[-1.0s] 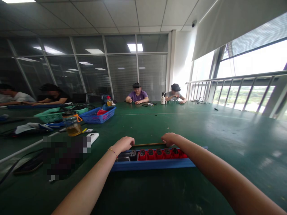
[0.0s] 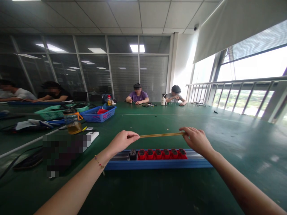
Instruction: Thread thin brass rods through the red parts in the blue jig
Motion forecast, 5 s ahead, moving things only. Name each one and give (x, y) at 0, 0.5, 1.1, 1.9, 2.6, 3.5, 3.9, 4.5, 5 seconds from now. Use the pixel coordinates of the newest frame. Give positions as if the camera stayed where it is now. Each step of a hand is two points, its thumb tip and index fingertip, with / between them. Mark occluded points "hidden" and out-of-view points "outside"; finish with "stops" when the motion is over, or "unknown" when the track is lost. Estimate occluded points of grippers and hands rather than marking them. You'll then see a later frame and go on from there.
thin brass rod: (159, 134) (159, 144) (158, 148) (157, 149) (155, 149) (141, 135) (147, 142) (150, 146) (150, 146)
thin brass rod: (159, 136) (159, 145) (158, 149) (157, 150) (155, 151) (150, 150) (151, 150) stops
thin brass rod: (159, 136) (159, 145) (158, 149) (157, 151) (155, 151) (149, 152) (150, 152) stops
left hand: (140, 137)/(141, 138) (137, 145)/(138, 148) (137, 145)/(136, 146) (137, 147)/(137, 150) (130, 149)/(128, 154) (116, 129)/(116, 131) (126, 140)/(126, 140) (130, 141)/(130, 142) (130, 151)/(128, 153)
right hand: (183, 134)/(180, 131) (184, 146)/(182, 143) (183, 145)/(185, 147) (183, 146)/(185, 150) (182, 147)/(184, 152) (183, 147)/(182, 152) (183, 147)/(182, 152) (183, 147)/(183, 152) (183, 147)/(186, 153)

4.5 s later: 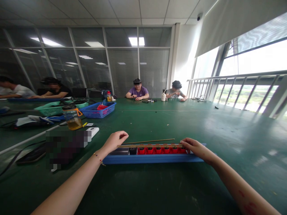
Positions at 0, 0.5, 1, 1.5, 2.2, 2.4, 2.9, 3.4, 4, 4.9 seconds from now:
thin brass rod: (150, 145) (152, 146) (152, 144) (148, 124) (149, 141) stops
thin brass rod: (149, 147) (150, 148) (150, 147) (149, 147) (149, 147) (149, 146) (149, 147) (152, 144) (152, 133) (150, 142)
left hand: (128, 136)/(129, 137) (128, 146)/(127, 148) (128, 145)/(128, 147) (122, 131)/(123, 132) (127, 143)/(127, 143) (128, 141)/(129, 141) (129, 140)/(130, 141) (133, 144)/(129, 146) (129, 132)/(128, 133) (129, 142)/(132, 139)

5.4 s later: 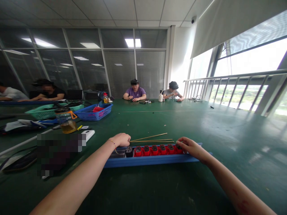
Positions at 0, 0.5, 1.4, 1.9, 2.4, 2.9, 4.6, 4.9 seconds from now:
thin brass rod: (146, 138) (151, 123) (152, 142) (151, 142) (149, 146) (149, 145) (135, 131) (142, 138)
thin brass rod: (149, 140) (152, 124) (152, 143) (151, 143) (148, 146) (148, 146) (144, 151) (145, 150)
thin brass rod: (150, 142) (154, 125) (152, 145) (152, 144) (149, 147) (149, 147) (144, 149) (144, 148)
left hand: (127, 142)/(128, 144) (130, 133)/(133, 134) (126, 144)/(133, 142) (125, 145)/(131, 141) (124, 146)/(125, 145) (124, 145)/(120, 152) (113, 130)/(113, 132) (122, 137)/(122, 139)

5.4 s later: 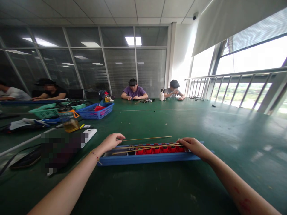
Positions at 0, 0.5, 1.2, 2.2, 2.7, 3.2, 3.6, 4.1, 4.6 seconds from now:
thin brass rod: (146, 149) (147, 148) (151, 145) (143, 140) (144, 139) (148, 138) stops
thin brass rod: (145, 147) (146, 146) (149, 147) (145, 147) (146, 146) (148, 146) (152, 144) (154, 136) (150, 140)
left hand: (122, 142)/(125, 139) (125, 139)/(125, 142) (125, 147)/(126, 149) (121, 143)/(121, 145) (122, 142)/(125, 142) (129, 141)/(130, 140) (131, 147)/(129, 147) (129, 136)/(128, 138) (127, 144)/(128, 143)
right hand: (180, 140)/(177, 145) (180, 140)/(177, 145) (180, 139)/(178, 147) (180, 140)/(179, 146) (180, 140)/(179, 146) (180, 141)/(178, 144) (182, 137)/(180, 139) (188, 132)/(182, 133) (186, 134)/(184, 127)

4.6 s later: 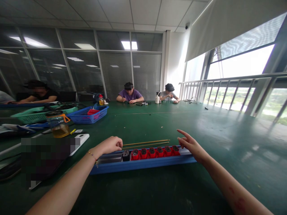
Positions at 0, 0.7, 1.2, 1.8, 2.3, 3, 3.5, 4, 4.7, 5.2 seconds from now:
thin brass rod: (143, 143) (143, 143) (148, 142) (151, 138) (155, 141) (151, 145) (150, 146) (144, 147) (146, 148) (146, 149)
thin brass rod: (143, 142) (143, 142) (148, 143) (150, 138) (155, 141) (152, 145) (150, 147) (145, 147) (147, 149) (146, 150)
thin brass rod: (146, 145) (145, 144) (147, 144) (150, 139) (155, 143) (152, 147) (150, 148) (146, 148) (148, 150) (147, 150)
left hand: (122, 149)/(122, 149) (122, 148)/(124, 143) (121, 147)/(125, 147) (130, 138)/(129, 142) (124, 148)/(125, 153) (125, 146)/(125, 151) (123, 149)/(125, 151) (120, 146)/(121, 149) (122, 148)/(118, 156) (121, 150)/(118, 157)
right hand: (180, 138)/(178, 130) (179, 138)/(183, 127) (178, 140)/(178, 131) (178, 140)/(177, 132) (190, 130)/(181, 129) (179, 136)/(173, 140) (175, 139)/(175, 141) (172, 141)/(173, 144) (172, 143)/(174, 146) (172, 144)/(172, 145)

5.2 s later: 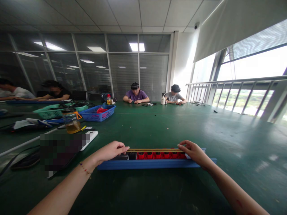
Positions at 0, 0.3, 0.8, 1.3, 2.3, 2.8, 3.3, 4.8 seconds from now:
thin brass rod: (153, 149) (154, 149) (154, 149) (152, 147) (152, 140) stops
thin brass rod: (153, 150) (154, 149) (154, 150) (151, 150) (149, 150) (149, 150) (152, 149) (152, 141)
left hand: (129, 148)/(125, 155) (130, 148)/(127, 153) (130, 147)/(129, 151) (128, 144)/(130, 145) (131, 140)/(132, 141) (134, 139)/(134, 138) (131, 150)/(131, 151) (132, 143)/(131, 144)

